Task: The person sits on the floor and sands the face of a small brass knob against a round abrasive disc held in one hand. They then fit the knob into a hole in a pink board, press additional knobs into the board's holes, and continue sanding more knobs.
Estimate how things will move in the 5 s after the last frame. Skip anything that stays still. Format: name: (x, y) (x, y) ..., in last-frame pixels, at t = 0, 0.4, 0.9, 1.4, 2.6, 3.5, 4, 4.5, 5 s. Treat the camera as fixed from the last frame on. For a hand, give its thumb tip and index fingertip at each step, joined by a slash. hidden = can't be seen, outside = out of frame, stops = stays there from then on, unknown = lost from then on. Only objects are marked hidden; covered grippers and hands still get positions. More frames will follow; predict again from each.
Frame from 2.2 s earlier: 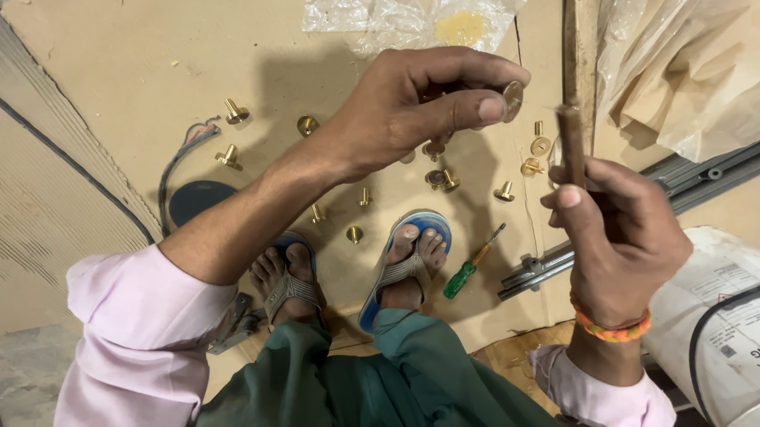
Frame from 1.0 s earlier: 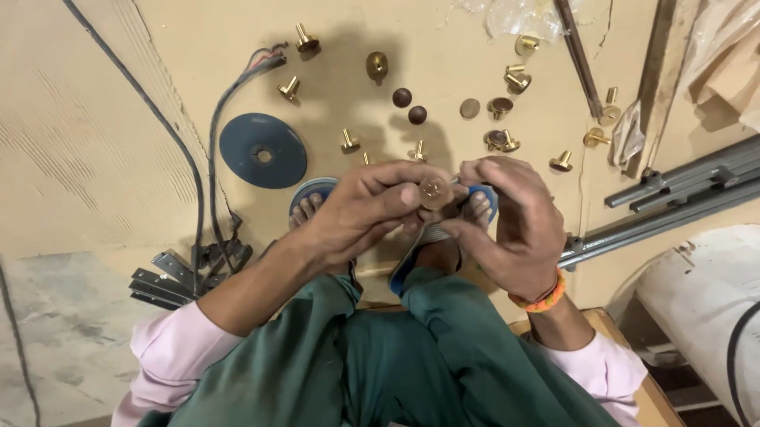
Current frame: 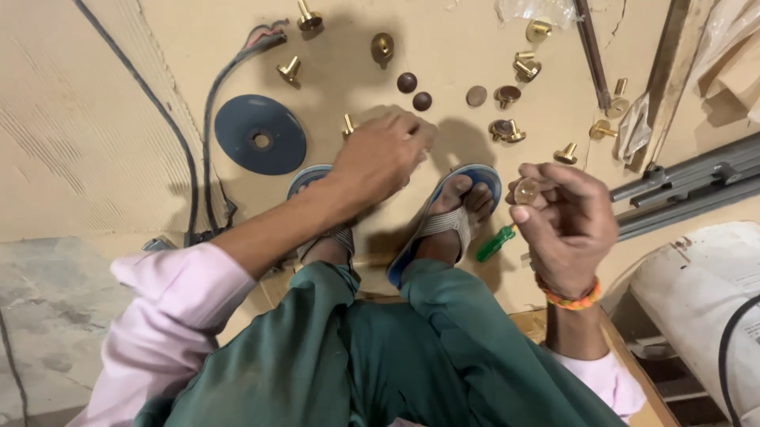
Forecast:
brown round cap: (526, 191) (511, 194) (501, 206) (521, 218) (497, 214) (486, 215) (483, 218) (480, 226) (487, 234)
brass knob with stem: (446, 156) (450, 164) (468, 172) (477, 186) (470, 209) (458, 211) (455, 215) (469, 226) (469, 227)
left hand: (418, 152)/(427, 131) (440, 161)/(444, 151) (473, 190)/(491, 155) (466, 199)/(493, 164) (452, 219)/(489, 181) (456, 227)/(482, 188) (458, 233)/(479, 195) (445, 225)/(480, 204) (457, 244)/(484, 209)
right hand: (517, 208)/(554, 171) (502, 209)/(539, 172) (493, 218)/(534, 176) (505, 232)/(552, 201) (495, 222)/(526, 197) (489, 222)/(503, 194) (484, 226)/(495, 197) (543, 223)/(551, 194) (494, 245)/(508, 211)

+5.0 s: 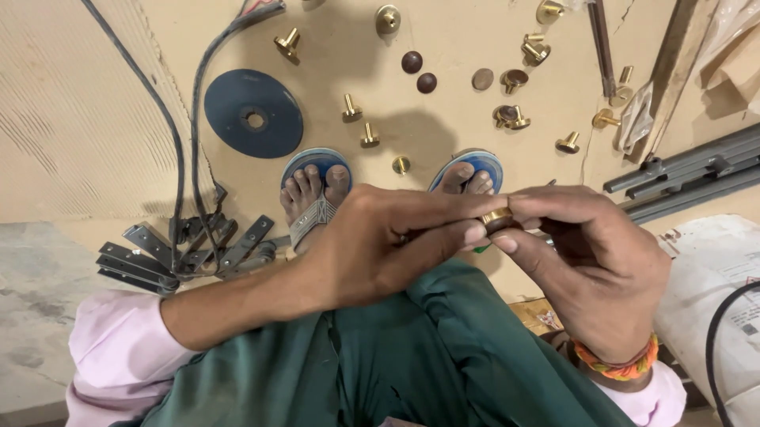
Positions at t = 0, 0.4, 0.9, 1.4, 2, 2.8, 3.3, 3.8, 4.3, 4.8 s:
brown round cap: (500, 225) (501, 233) (502, 238) (510, 230) (511, 234) (498, 225) (503, 206) (493, 209) (510, 220) (501, 228)
brass knob with stem: (495, 217) (495, 222) (498, 227) (507, 217) (510, 226) (500, 215) (503, 200) (493, 208) (501, 218) (501, 217)
left hand: (471, 235)/(499, 199) (466, 245)/(496, 209) (470, 248)/(500, 217) (465, 240)/(507, 206) (482, 251)/(500, 198) (480, 235)/(488, 210) (470, 210)/(494, 187) (454, 210)/(485, 187) (465, 232)/(493, 196) (470, 247)/(487, 204)
right hand: (505, 237)/(522, 202) (508, 240)/(530, 211) (510, 246)/(535, 217) (516, 235)/(570, 231) (528, 238)/(567, 223) (499, 243)/(521, 215) (522, 219)/(521, 190) (534, 226)/(512, 193) (541, 222)/(524, 202) (513, 244)/(534, 212)

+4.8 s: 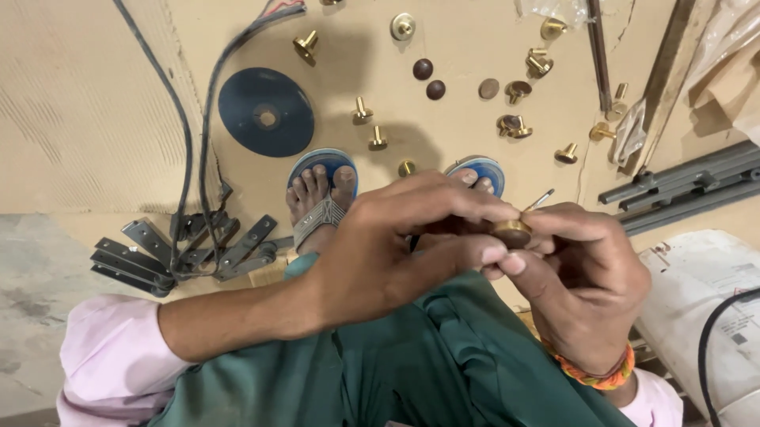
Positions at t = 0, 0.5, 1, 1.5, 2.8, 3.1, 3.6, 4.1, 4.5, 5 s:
brown round cap: (511, 238) (502, 237) (503, 240) (501, 247) (507, 266) hidden hidden hidden hidden hidden
brass knob with stem: (511, 228) (502, 227) (504, 230) (501, 237) (512, 251) (513, 252) (505, 248) (506, 239) stops
left hand: (483, 255)/(501, 215) (480, 250)/(500, 210) (482, 250)/(501, 209) (480, 258)/(500, 223) (486, 271)/(513, 248) (485, 270)/(512, 247) (478, 276)/(493, 246) (480, 262)/(504, 231) (473, 255)/(500, 230) (484, 254)/(495, 214)
right hand: (518, 254)/(540, 224) (522, 253)/(528, 223) (521, 251)/(529, 225) (538, 236)/(527, 248) (544, 234)/(556, 218) (534, 351)/(521, 336) (500, 268)/(526, 239) (503, 248)/(529, 231) (502, 246)/(534, 228) (500, 250)/(531, 224)

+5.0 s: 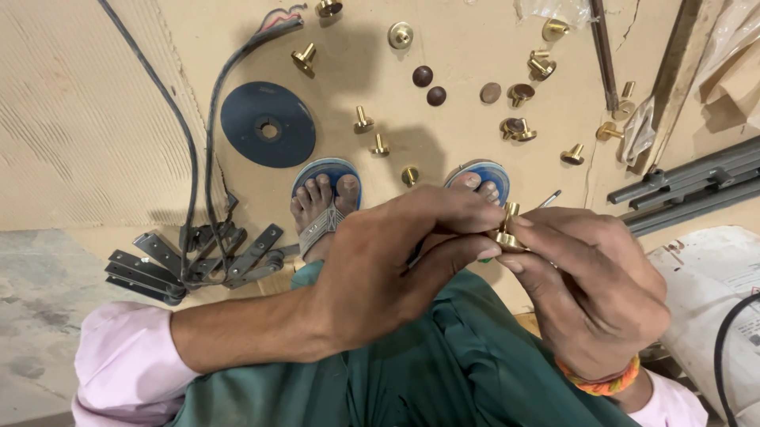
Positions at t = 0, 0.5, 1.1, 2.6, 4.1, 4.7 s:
brown round cap: hidden hidden hidden (517, 228) (517, 245) (522, 250)
brass knob with stem: (509, 234) (515, 237) (552, 244) (518, 219) (516, 239) (520, 236)
left hand: (484, 254)/(493, 212) (523, 294)/(548, 219) (563, 290)/(584, 234) (494, 241)/(511, 202) (484, 241)/(513, 227) (488, 254)/(493, 225)
right hand: (503, 248)/(533, 221) (521, 241)/(539, 226) (568, 249)/(579, 235) (569, 225)/(559, 204) (542, 259)/(527, 213) (518, 256)/(533, 221)

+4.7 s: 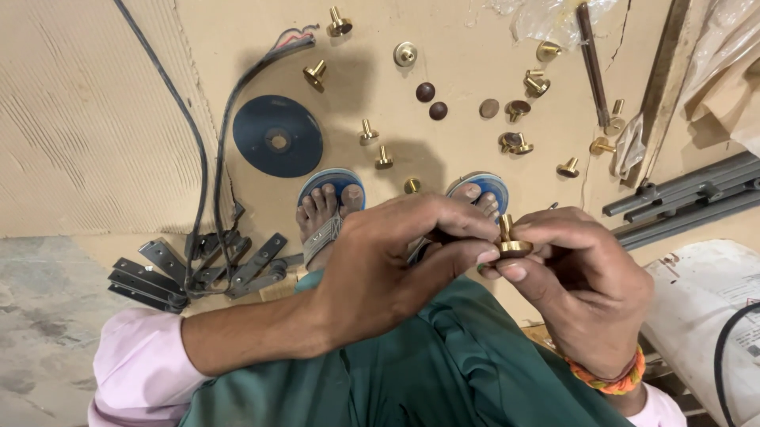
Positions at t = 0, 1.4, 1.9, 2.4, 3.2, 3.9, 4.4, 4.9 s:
brown round cap: (513, 254) (528, 222) (539, 233) (529, 241) (506, 264) (514, 247) (514, 243) (489, 241)
brass knob with stem: (511, 241) (523, 214) (539, 222) (529, 230) (506, 255) (513, 237) (509, 230) (490, 232)
left hand: (482, 255)/(487, 229) (515, 252)/(531, 187) (499, 244)/(517, 209) (508, 265)/(503, 226) (506, 244)/(476, 248) (489, 243)/(503, 237) (488, 238)/(490, 238) (487, 263)/(500, 212)
right hand: (509, 262)/(522, 229) (536, 236)/(537, 209) (549, 245)/(553, 216) (532, 252)/(544, 229) (521, 274)/(522, 239) (533, 270)/(531, 216) (507, 268)/(519, 214) (492, 252)/(502, 218)

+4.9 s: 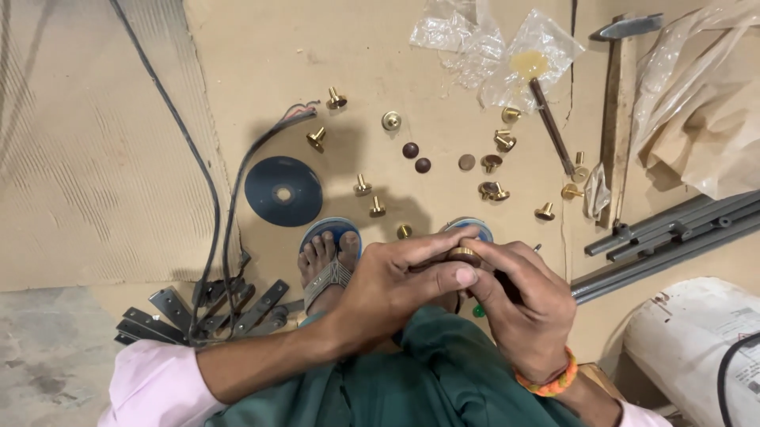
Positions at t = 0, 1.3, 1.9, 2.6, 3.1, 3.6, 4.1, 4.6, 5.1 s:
brass knob with stem: (463, 253) hidden outside hidden hidden hidden hidden hidden hidden
left hand: (459, 275)/(471, 236) (436, 223)/(452, 195) (243, 71)/(297, 32) unknown
right hand: (467, 272)/(473, 241) (441, 256)/(448, 203) outside unknown

